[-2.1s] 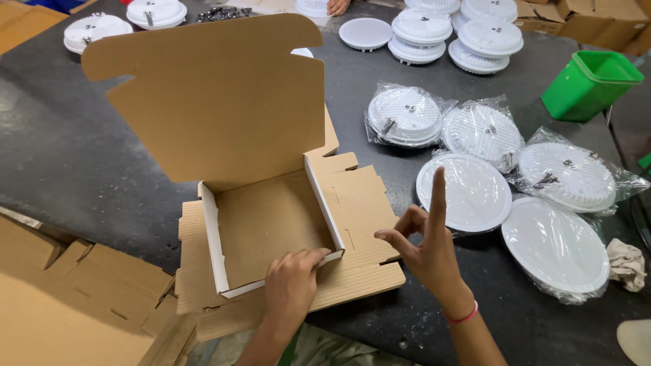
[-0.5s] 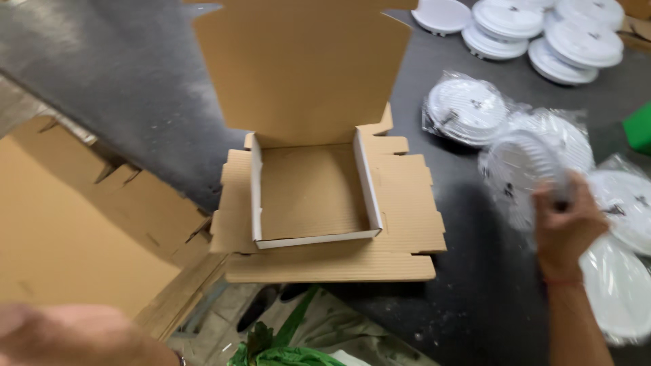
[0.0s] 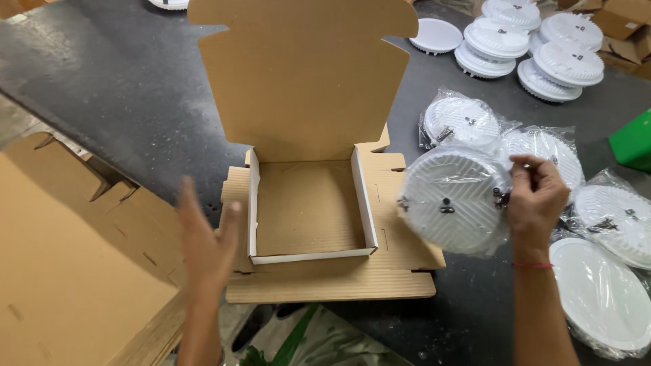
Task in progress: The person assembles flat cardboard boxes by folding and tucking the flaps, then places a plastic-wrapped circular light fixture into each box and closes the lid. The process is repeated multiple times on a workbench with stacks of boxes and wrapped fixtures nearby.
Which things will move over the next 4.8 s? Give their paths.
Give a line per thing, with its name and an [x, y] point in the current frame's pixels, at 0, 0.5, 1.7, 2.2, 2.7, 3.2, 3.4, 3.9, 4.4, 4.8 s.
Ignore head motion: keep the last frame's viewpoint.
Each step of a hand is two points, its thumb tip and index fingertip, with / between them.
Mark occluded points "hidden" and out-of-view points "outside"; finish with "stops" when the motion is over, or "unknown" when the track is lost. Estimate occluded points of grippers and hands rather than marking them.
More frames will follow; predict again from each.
white and brown cardboard mailer box: [307, 183] [309, 184] [311, 176] [315, 212] [315, 202] [322, 152] [317, 139] [317, 137] [326, 132] [320, 142]
plastic-wrapped round white light fixture: [455, 199] [477, 173] [311, 206] hidden hidden hidden hidden hidden hidden hidden
left hand: [238, 207]/[193, 181] [267, 214]/[252, 189] [251, 98]/[228, 87] [251, 211]/[267, 196] [277, 268]/[274, 208] [263, 144]/[231, 94] [262, 107]/[252, 89] [254, 60]/[247, 64] [259, 55]/[251, 65] [257, 104]/[251, 99]
right hand: [514, 165]/[509, 160] [500, 148]/[520, 145] [368, 104]/[380, 97] [380, 205]/[366, 189] [370, 257]/[364, 205] [398, 138]/[410, 108] [395, 115]/[400, 95] [402, 85]/[398, 75] [403, 94]/[399, 71] [394, 121]/[394, 104]

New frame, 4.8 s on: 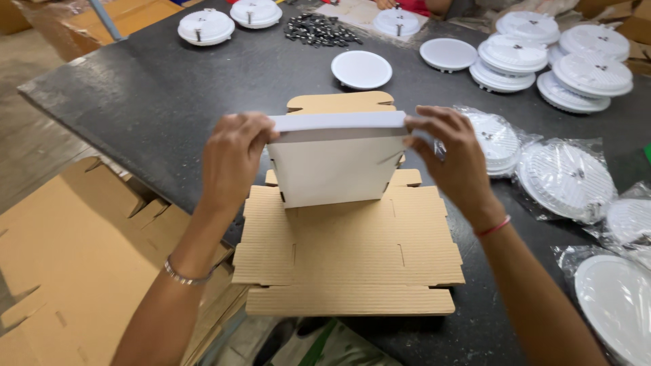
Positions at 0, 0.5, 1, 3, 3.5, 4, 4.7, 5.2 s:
white and brown cardboard mailer box: [337, 161] [337, 159] [347, 161] outside outside hidden hidden hidden
left hand: [277, 127]/[271, 123] [336, 103]/[320, 84] [346, 172]/[343, 111] unknown
right hand: [407, 139]/[407, 123] [398, 164]/[400, 143] [342, 261]/[330, 235] unknown

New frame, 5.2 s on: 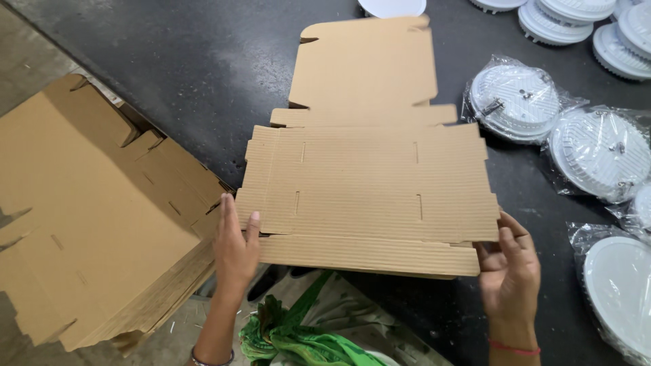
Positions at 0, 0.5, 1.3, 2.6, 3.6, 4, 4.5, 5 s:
white and brown cardboard mailer box: [361, 168] [355, 180] [355, 178] [350, 173] [360, 176] [363, 167] stops
left hand: [257, 214]/[227, 195] [259, 233]/[262, 224] [318, 183]/[297, 160] [304, 93]/[304, 122] [322, 260]/[323, 229] [300, 233]/[296, 200] [299, 82]/[319, 90] [297, 86]/[318, 99]
right hand: [498, 231]/[493, 214] [475, 231]/[468, 222] [427, 188]/[406, 181] [405, 116]/[390, 124] [376, 304]/[382, 276] [393, 243]/[383, 229] [394, 234]/[383, 224] [390, 231]/[382, 225]

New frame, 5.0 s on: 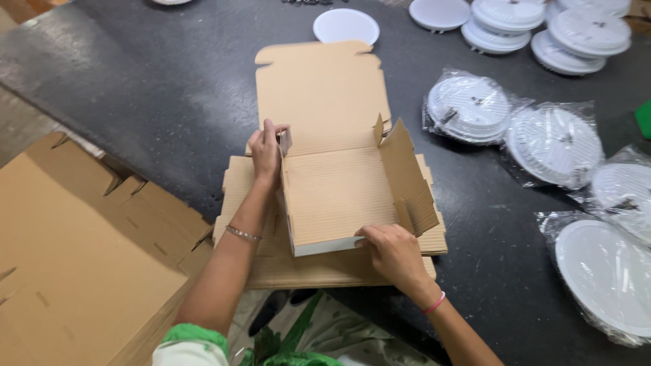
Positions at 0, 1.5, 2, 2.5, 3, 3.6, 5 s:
white and brown cardboard mailer box: [338, 181] [337, 182] [327, 190] [353, 172] [356, 170] [354, 162] [349, 157]
left hand: [266, 116]/[288, 125] [250, 114]/[288, 122] [265, 172]/[272, 166] [311, 171]/[300, 155] [311, 174]/[289, 157] [329, 236]/[343, 212] [324, 213]/[319, 205]
right hand: [370, 242]/[361, 236] [368, 243]/[359, 237] [375, 251]/[362, 243] [370, 247]/[363, 235] [342, 256]/[361, 211] [343, 248]/[353, 217] [343, 224]/[361, 223]

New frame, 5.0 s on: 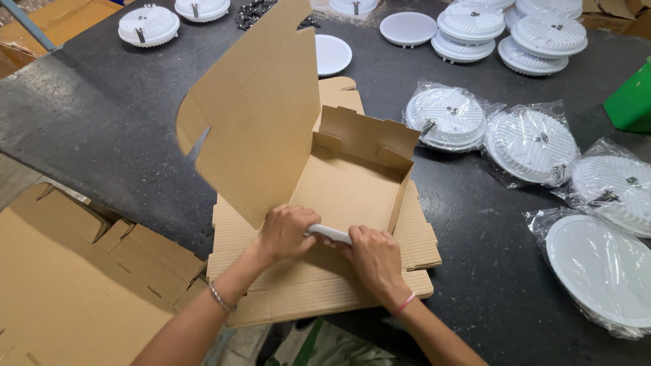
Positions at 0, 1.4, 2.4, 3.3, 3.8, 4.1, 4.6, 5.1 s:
white and brown cardboard mailer box: [336, 178] [354, 203] [346, 191] [349, 196] [329, 194] [314, 206] [310, 199] [307, 201]
plastic-wrapped round white light fixture: [602, 269] [602, 269] [602, 269] [602, 269] [602, 269] [602, 269] [613, 263] [401, 213]
left hand: [317, 236]/[311, 229] [341, 270]/[332, 267] [336, 249]/[334, 223] [358, 255]/[345, 253] [363, 268]/[355, 235] [341, 292]/[346, 246] [334, 268]/[345, 261] [317, 254]/[312, 231]
right hand: [338, 245]/[355, 242] [407, 268]/[398, 226] [396, 216]/[377, 212] [366, 253]/[375, 237] [372, 240]/[375, 214] [467, 251]/[486, 223] [597, 278]/[610, 273] [465, 196]/[454, 180]

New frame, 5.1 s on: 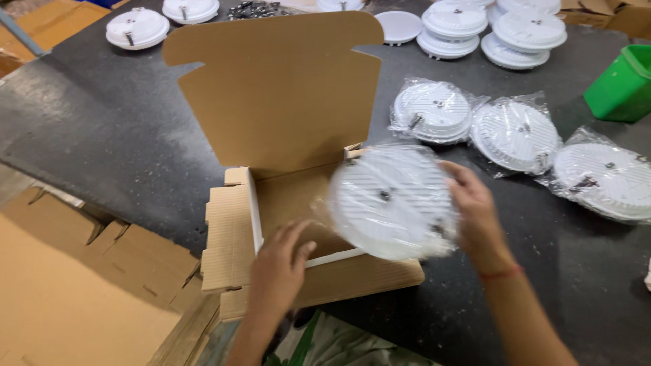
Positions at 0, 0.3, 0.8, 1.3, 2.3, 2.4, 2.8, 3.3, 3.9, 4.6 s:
white and brown cardboard mailer box: [300, 193] [303, 187] [304, 186] [307, 186] [312, 211] [314, 210] [312, 212] [302, 142] [300, 136] [301, 132]
plastic-wrapped round white light fixture: [392, 201] [320, 210] [313, 215] [313, 215] hidden hidden hidden hidden hidden hidden
left hand: [311, 245]/[306, 223] [252, 227]/[239, 205] [222, 123]/[191, 103] [242, 136]/[219, 124] [279, 283]/[268, 234] [280, 283]/[267, 237] [281, 275]/[264, 235] [246, 122]/[222, 101] [225, 73]/[222, 87] [228, 71]/[224, 90]
right hand: [452, 185]/[442, 170] [362, 190]/[358, 175] [369, 109]/[385, 84] [346, 122]/[353, 105] [375, 259]/[360, 212] [374, 258]/[362, 214] [374, 253]/[367, 212] [362, 105]/[374, 88] [377, 75]/[374, 79] [372, 77]/[367, 68]

